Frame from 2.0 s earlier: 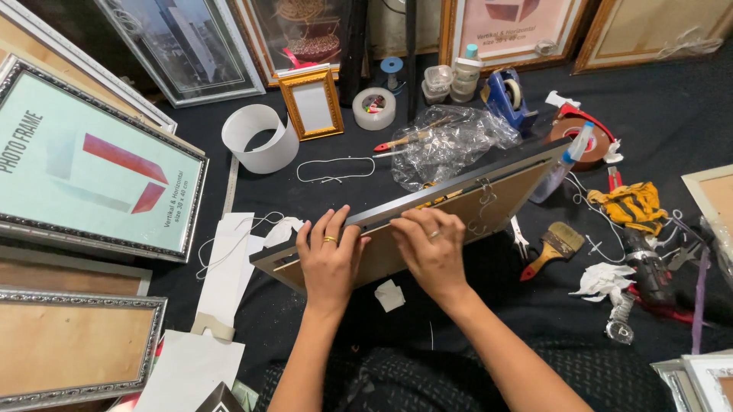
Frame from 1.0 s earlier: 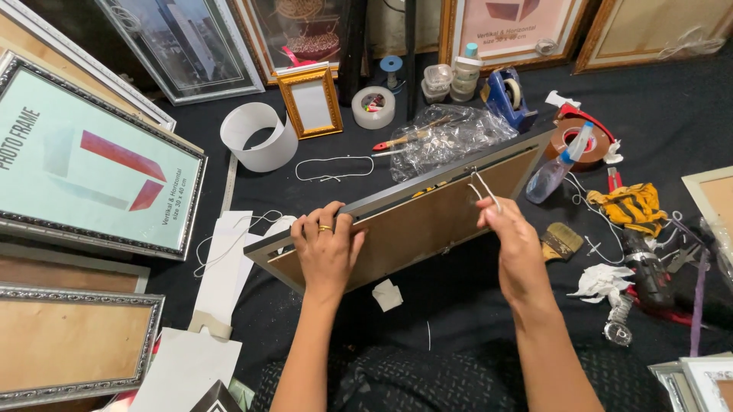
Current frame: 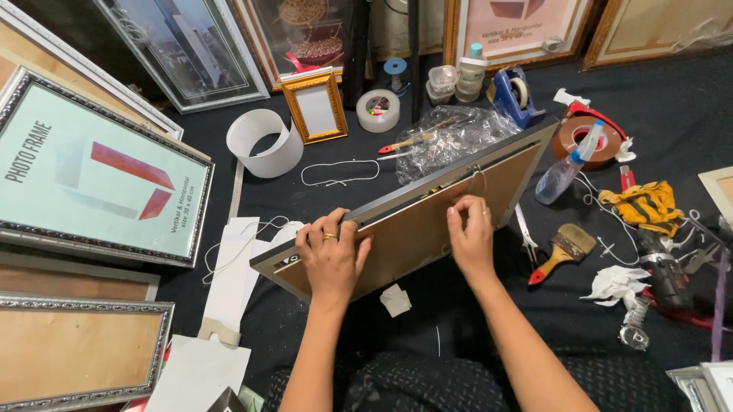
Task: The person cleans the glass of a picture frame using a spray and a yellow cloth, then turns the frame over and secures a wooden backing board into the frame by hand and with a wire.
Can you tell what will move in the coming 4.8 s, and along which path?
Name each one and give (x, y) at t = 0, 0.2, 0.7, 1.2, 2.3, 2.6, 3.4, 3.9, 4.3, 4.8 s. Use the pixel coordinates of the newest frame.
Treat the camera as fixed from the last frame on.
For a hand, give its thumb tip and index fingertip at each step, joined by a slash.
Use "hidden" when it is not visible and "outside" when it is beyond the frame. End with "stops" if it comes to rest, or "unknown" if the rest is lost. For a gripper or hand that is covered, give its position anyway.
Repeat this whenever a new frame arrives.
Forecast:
white picture frame with wooden backing: (407, 223) (408, 222) (404, 222) (402, 227) (400, 225) (380, 214) (362, 213) (365, 211) (365, 218) (381, 217)
white hanging string: (478, 189) (478, 185) (454, 194) (502, 272) (532, 288) stops
left hand: (367, 240)/(352, 231) (365, 238)/(351, 229) (364, 235)/(350, 228) (364, 234)/(348, 227) (355, 244)/(351, 206) (335, 205)/(325, 174) (318, 189)/(306, 171) (317, 166)/(304, 183) (305, 170)/(300, 190) (308, 177)/(308, 197)
right hand: (452, 209)/(457, 212) (469, 195)/(477, 193) (434, 229)/(432, 224) (520, 295)/(523, 291) (420, 271)/(411, 283) (421, 267)/(413, 271) (403, 286)/(403, 288) (401, 275)/(400, 277) (407, 283)/(405, 285) (427, 269)/(433, 276)

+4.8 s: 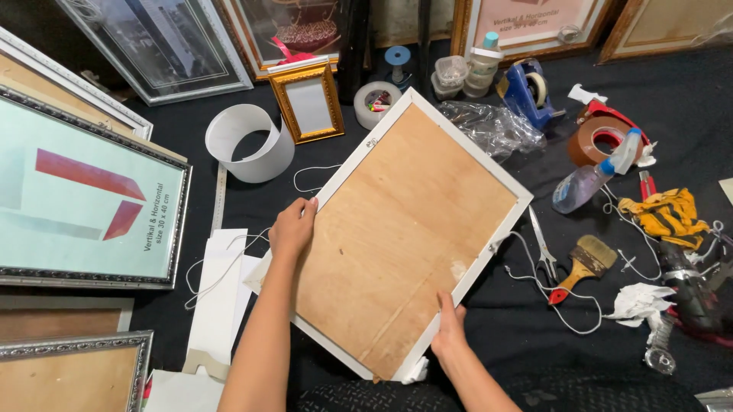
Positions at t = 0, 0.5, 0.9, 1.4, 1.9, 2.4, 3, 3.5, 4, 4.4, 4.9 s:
white picture frame with wooden backing: (392, 238) (433, 221) (440, 262) (435, 288) (428, 294) (428, 294) (428, 294) (428, 294) (428, 294) (428, 294) (430, 282)
white hanging string: (547, 298) (547, 298) (547, 298) (547, 298) (547, 298) (388, 208) (381, 207) (400, 216) (441, 175) (402, 231) (402, 231)
left hand: (311, 199)/(311, 221) (352, 266)/(356, 267) (410, 341)/(410, 336) (457, 360)/(465, 368) (477, 349)/(480, 360) (317, 291)/(305, 288) (319, 292)/(305, 293) (348, 216)/(359, 216) (331, 237)/(333, 227) (310, 310)/(295, 304) (345, 346)/(320, 330)
right hand: (441, 292)/(446, 299) (521, 209)/(522, 214) (486, 188)/(486, 198) (434, 207)/(441, 202) (429, 207)/(435, 206) (399, 203)/(399, 200) (372, 201)/(377, 193) (424, 223)/(423, 211) (525, 129)/(548, 158) (516, 283)/(532, 278) (530, 305)/(547, 308)

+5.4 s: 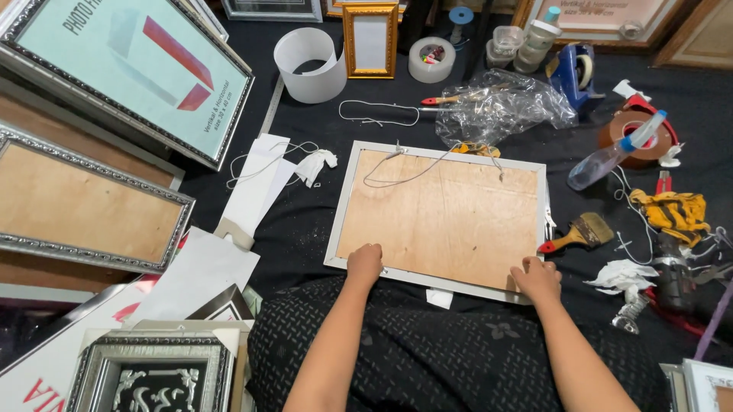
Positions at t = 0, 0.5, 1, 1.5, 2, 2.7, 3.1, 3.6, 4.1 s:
white hanging string: (424, 171) (430, 172) (445, 160) (443, 166) stops
left hand: (376, 262)/(376, 260) (389, 176)/(392, 171) (400, 159)/(399, 153) (399, 158)/(395, 158) (394, 155)/(398, 154) (396, 162)/(398, 161) (397, 159)/(399, 159) (398, 157)/(399, 156) (392, 158)/(392, 154)
right hand: (511, 268)/(525, 263) (461, 241)/(461, 236) (409, 172)/(407, 156) (406, 171)/(405, 155) (409, 173)/(405, 157) (402, 163)/(403, 161) stops

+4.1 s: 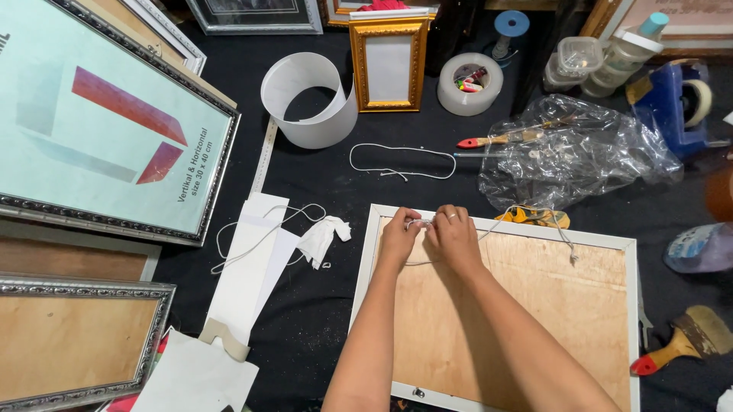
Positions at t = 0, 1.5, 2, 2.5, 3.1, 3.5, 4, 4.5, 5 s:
right hand: (430, 226)/(436, 228) (433, 225)/(442, 230) (434, 227)/(434, 235) (430, 229)/(436, 240) (431, 228)/(436, 233) (421, 223)/(427, 207) (455, 223)/(447, 253) (426, 221)/(428, 217) (429, 232)/(430, 229)

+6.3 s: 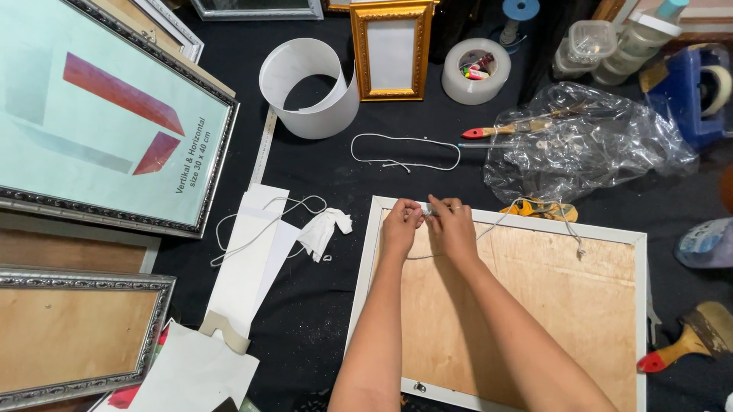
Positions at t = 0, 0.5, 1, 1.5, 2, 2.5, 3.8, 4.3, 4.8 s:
right hand: (432, 219)/(432, 197) (427, 241)/(438, 252) (428, 217)/(428, 213) (418, 226)/(426, 201) (428, 236)/(438, 247) (426, 217)/(423, 209) (425, 217)/(430, 216) (431, 248)/(442, 256) (425, 217)/(423, 204)

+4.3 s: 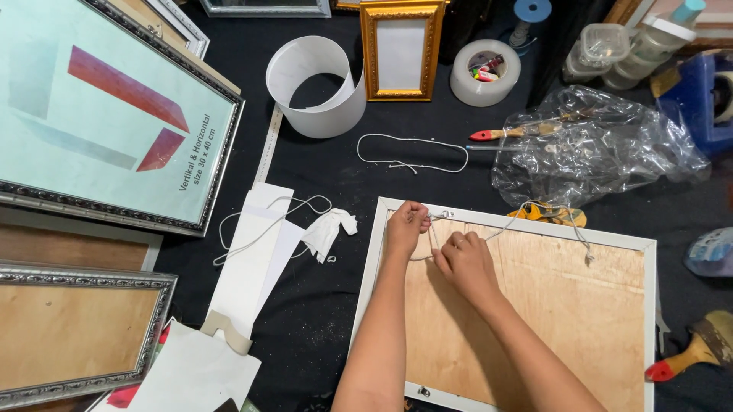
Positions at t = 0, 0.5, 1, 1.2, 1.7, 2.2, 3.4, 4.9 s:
left hand: (424, 210)/(427, 211) (422, 209)/(425, 210) (428, 220)/(431, 210) (432, 223)/(431, 216) (429, 225)/(429, 224) (425, 222)/(425, 219) stops
right hand: (436, 251)/(447, 259) (430, 219)/(429, 207) (434, 216)/(441, 218) (433, 216)/(441, 218) (435, 239)/(449, 242) (431, 253)/(447, 269) (434, 225)/(438, 228) (431, 222)/(433, 220)

